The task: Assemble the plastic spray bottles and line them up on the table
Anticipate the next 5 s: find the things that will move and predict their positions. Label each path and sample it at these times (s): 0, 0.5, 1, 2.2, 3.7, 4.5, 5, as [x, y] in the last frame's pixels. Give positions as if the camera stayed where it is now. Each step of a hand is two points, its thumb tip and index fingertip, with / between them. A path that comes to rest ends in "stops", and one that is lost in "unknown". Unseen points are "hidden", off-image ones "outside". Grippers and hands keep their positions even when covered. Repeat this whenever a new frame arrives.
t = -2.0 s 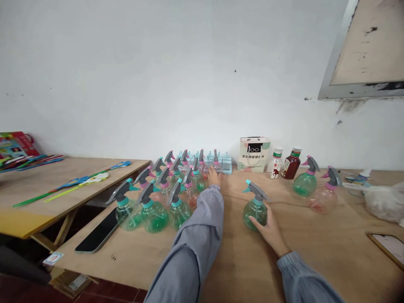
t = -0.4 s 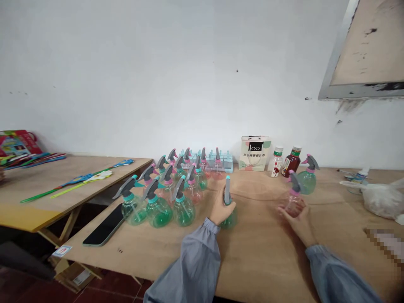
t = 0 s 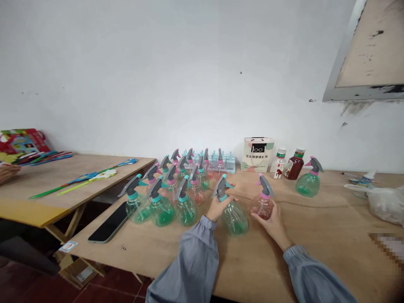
green spray bottle with teal collar: [233, 213] [235, 216] [236, 215] [222, 207] [220, 180] stops
pink spray bottle: [263, 205] [264, 207] [264, 205] [264, 207] [264, 207] [263, 207] [252, 212]
left hand: [236, 195]/[232, 185] [237, 198]/[235, 188] [236, 196]/[232, 191] [231, 192]/[226, 185] [223, 187]/[213, 176] [225, 183]/[215, 174] [258, 209]/[244, 185]
right hand: [254, 212]/[268, 198] [254, 214]/[267, 198] [255, 215]/[268, 199] [255, 216]/[267, 199] [255, 216]/[267, 199] [255, 218]/[268, 200] [248, 224]/[253, 204]

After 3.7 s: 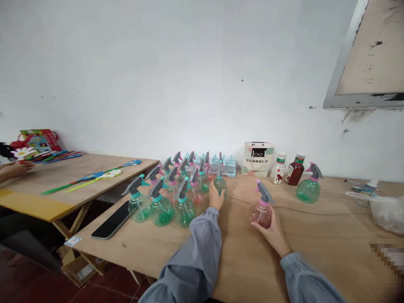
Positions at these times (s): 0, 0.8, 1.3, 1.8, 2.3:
pink spray bottle: [261, 211] [261, 212] [249, 215] [237, 218] [234, 219]
green spray bottle with pink collar: [309, 188] [309, 188] [309, 188] [308, 186] [292, 198]
left hand: [222, 190]/[213, 179] [224, 186]/[215, 177] [255, 213]/[242, 189] [242, 212]/[237, 189] [239, 213]/[236, 191]
right hand: [253, 220]/[266, 204] [253, 222]/[267, 205] [246, 228]/[251, 208] [304, 182]/[323, 182] [283, 198]/[299, 192]

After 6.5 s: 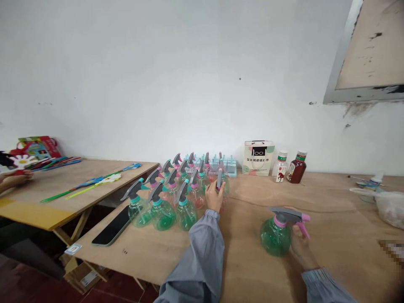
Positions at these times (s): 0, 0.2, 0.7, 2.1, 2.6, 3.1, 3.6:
green spray bottle with pink collar: [276, 233] [278, 234] [278, 232] [268, 227] [264, 232] stops
left hand: [224, 183]/[223, 182] [224, 185]/[221, 181] [225, 195]/[216, 183] [226, 201]/[220, 190] stops
right hand: [291, 220]/[282, 208] [296, 215]/[288, 206] [283, 219]/[301, 204] [274, 201]/[267, 200] [269, 203]/[262, 196] [272, 204]/[268, 199] [277, 208]/[270, 196]

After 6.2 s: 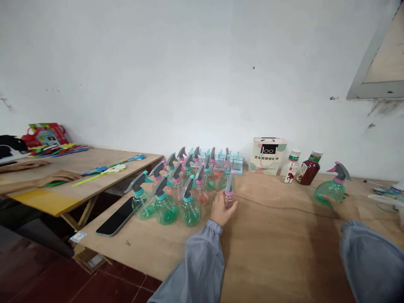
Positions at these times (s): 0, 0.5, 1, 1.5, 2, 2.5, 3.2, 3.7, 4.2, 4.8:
green spray bottle with teal collar: [227, 178] [227, 178] [227, 178] [227, 178] [229, 179] [230, 196] stops
pink spray bottle: [229, 199] [230, 200] [236, 205] [255, 221] [258, 224] [260, 222] [268, 226] [266, 228] [265, 230] [260, 228]
left hand: [234, 202]/[228, 191] [236, 204]/[230, 192] [244, 211]/[236, 192] [239, 202]/[233, 188] [233, 184]/[225, 173] [237, 204]/[225, 190] [238, 208]/[227, 190] stops

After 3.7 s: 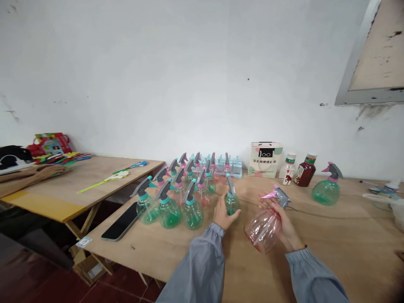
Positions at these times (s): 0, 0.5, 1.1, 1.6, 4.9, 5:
pink spray bottle: [265, 226] [264, 228] [259, 226] [258, 225] [353, 207] [352, 205]
right hand: [270, 201]/[266, 197] [268, 203]/[265, 199] [265, 205]/[264, 201] [264, 205]/[263, 198] [334, 209]/[372, 212] [334, 209]/[370, 211]

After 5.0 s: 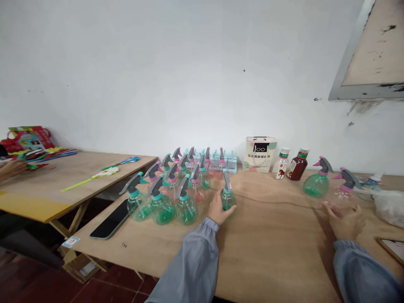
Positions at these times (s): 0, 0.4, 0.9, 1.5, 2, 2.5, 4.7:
green spray bottle with teal collar: [227, 197] [228, 198] [228, 198] [246, 214] [254, 218] [256, 217] [253, 226]
pink spray bottle: [222, 167] [222, 167] [222, 167] [222, 167] [222, 166] hidden [225, 211]
left hand: [235, 207]/[223, 189] [235, 207]/[224, 190] [235, 207]/[224, 190] [243, 212]/[244, 201] [228, 167]/[218, 159] unknown

